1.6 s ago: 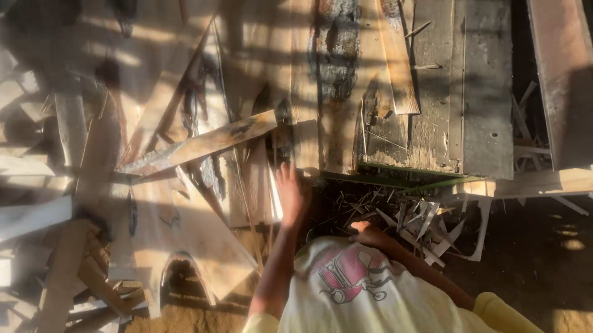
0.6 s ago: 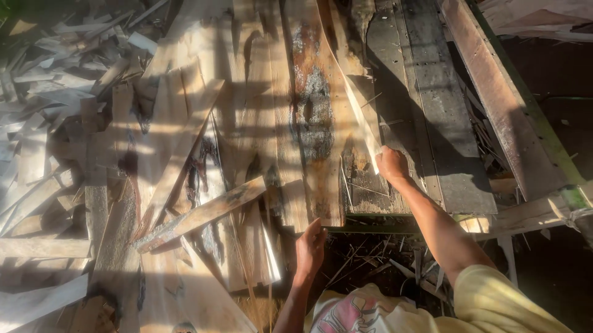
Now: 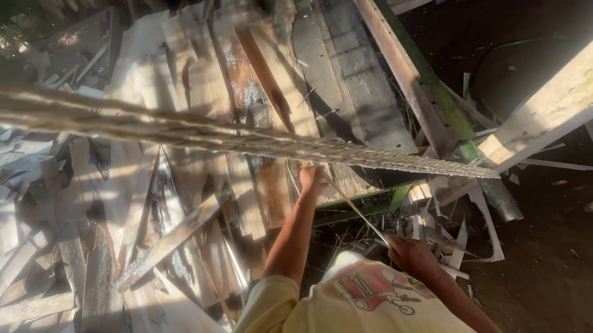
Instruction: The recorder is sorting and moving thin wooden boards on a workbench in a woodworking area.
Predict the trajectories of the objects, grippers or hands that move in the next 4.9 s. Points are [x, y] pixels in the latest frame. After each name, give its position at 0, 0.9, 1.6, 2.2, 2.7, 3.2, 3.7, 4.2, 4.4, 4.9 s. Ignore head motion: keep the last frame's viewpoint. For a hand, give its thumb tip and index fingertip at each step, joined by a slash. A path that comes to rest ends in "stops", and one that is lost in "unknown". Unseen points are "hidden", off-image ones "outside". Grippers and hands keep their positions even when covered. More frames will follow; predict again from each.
long thin reddish wood strip: [292, 130] [340, 151] [385, 55] [395, 104] [360, 152] [363, 167] [331, 159] [339, 152] [341, 147] [355, 148]
green cutter lever with blade: [417, 83] [417, 83] [417, 83] [417, 83] [417, 83] [417, 83] [423, 104] [426, 99] [433, 94] [420, 115]
left hand: [324, 164]/[323, 170] [319, 181]/[296, 161] [282, 77]/[286, 78] [357, 138]/[350, 129] [337, 187]/[339, 192] [351, 201]/[343, 204] [325, 173]/[319, 167] [334, 166]/[337, 150] [341, 161]/[345, 145] [362, 158]/[364, 140]
right hand: [392, 248]/[388, 237] [447, 254]/[459, 225] [398, 203]/[412, 180] [350, 194]/[341, 194] [344, 212]/[343, 204] [348, 214]/[342, 203] [473, 194]/[454, 190] [464, 214]/[466, 191] [477, 218]/[483, 195] [457, 229]/[458, 224]

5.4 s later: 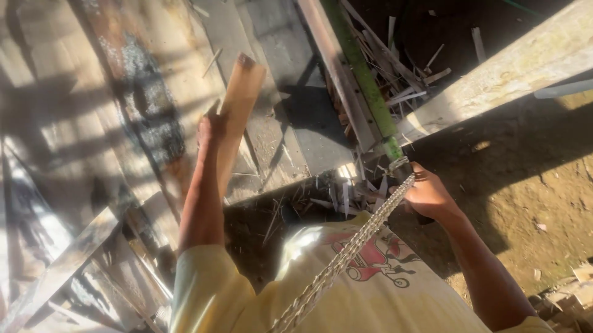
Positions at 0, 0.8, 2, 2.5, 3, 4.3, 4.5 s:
long thin reddish wood strip: [235, 116] [216, 129] [282, 105] [269, 127] [260, 113] [237, 104] [253, 98]
green cutter lever with blade: [357, 79] [363, 81] [365, 76] [357, 81] [355, 88] [335, 79] [335, 82]
left hand: [237, 114]/[216, 98] [222, 190]/[218, 176] [289, 159]/[306, 156] [255, 192]/[249, 173] [193, 131]/[180, 128] [234, 137]/[229, 107] [246, 116]/[252, 115]
right hand: [392, 188]/[395, 174] [393, 185]/[398, 174] [388, 183]/[390, 168] [382, 186]/[385, 172] [385, 187]/[387, 169] [372, 186]/[382, 168] [372, 190]/[381, 174]

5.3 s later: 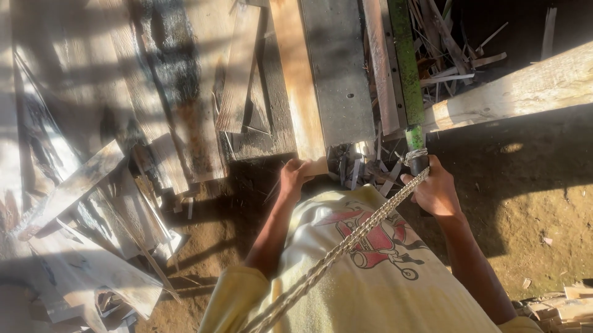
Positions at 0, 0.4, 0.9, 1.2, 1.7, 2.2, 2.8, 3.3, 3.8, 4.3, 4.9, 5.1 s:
long thin reddish wood strip: [299, 79] [291, 79] [134, 145] outside hidden hidden hidden hidden hidden hidden hidden hidden
short thin wood slat: [238, 69] [238, 69] [238, 69] [238, 69] [252, 91] [257, 76] [289, 115] [338, 117] [331, 94] [330, 88] [321, 69] [345, 59]
green cutter lever with blade: [398, 69] [393, 66] [408, 70] [408, 70] [408, 70] [408, 70] [408, 70] [408, 70] [406, 73] [400, 75] [410, 71] [410, 69]
left hand: [308, 160]/[308, 162] [301, 157]/[301, 152] [224, 205]/[213, 188] [36, 273]/[10, 263] [225, 212]/[226, 196] [227, 205]/[228, 191] [300, 151]/[303, 141] [311, 139]/[315, 136] [293, 90]/[296, 88] [298, 82]/[297, 85] [315, 94]/[313, 89] [342, 90]/[338, 85]
right hand: [404, 176]/[416, 163] [412, 178]/[410, 169] [333, 165]/[332, 158] [290, 157]/[290, 146] [253, 139]/[264, 111] [260, 121]/[271, 104] [331, 173]/[323, 159] [386, 173]/[372, 170] [411, 187]/[422, 160] [408, 189]/[419, 161] [412, 191]/[422, 171] [412, 184]/[425, 161]

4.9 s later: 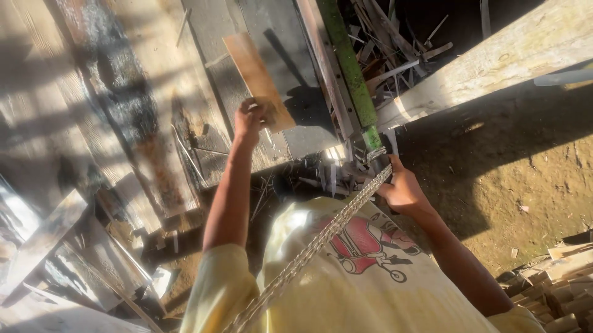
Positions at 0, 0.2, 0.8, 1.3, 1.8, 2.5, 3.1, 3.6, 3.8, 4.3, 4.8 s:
short thin wood slat: [258, 81] [281, 66] [295, 45] [296, 50] [246, 74] [226, 194] outside outside stops
green cutter lever with blade: [341, 69] [340, 67] [334, 64] [344, 67] [328, 74] [326, 34] stops
narrow board with bark edge: [42, 242] [42, 242] [42, 242] [42, 242] [42, 242] [42, 242] [42, 242] [42, 242] [42, 242] outside [34, 269]
left hand: [263, 104]/[261, 99] [289, 94]/[285, 90] [296, 74]/[288, 71] [297, 74]/[290, 72] [270, 89]/[260, 88] [272, 196]/[262, 184] outside outside [90, 310]/[62, 326] [98, 313]/[61, 330] [89, 306]/[65, 315]
right hand: [374, 182]/[379, 159] [372, 175]/[379, 150] [369, 172]/[372, 147] [382, 170]/[386, 148] [367, 178]/[373, 159] [296, 189]/[291, 182] [212, 235]/[209, 230] [199, 263]/[195, 254] [196, 257]/[191, 247] [82, 235]/[37, 220] [118, 245]/[88, 221]

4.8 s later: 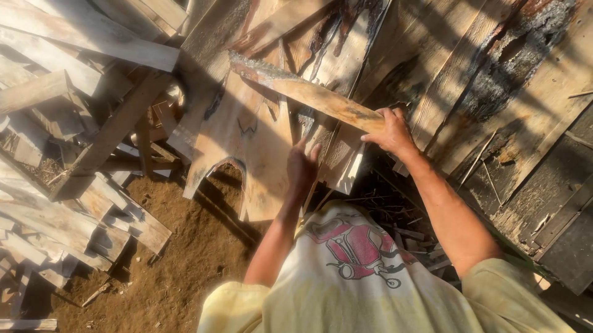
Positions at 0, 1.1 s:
narrow board with bark edge: [310, 93] outside
left hand: [317, 148]/[302, 135] [484, 85]/[475, 23]
right hand: [364, 142]/[378, 112] [500, 321]/[514, 302]

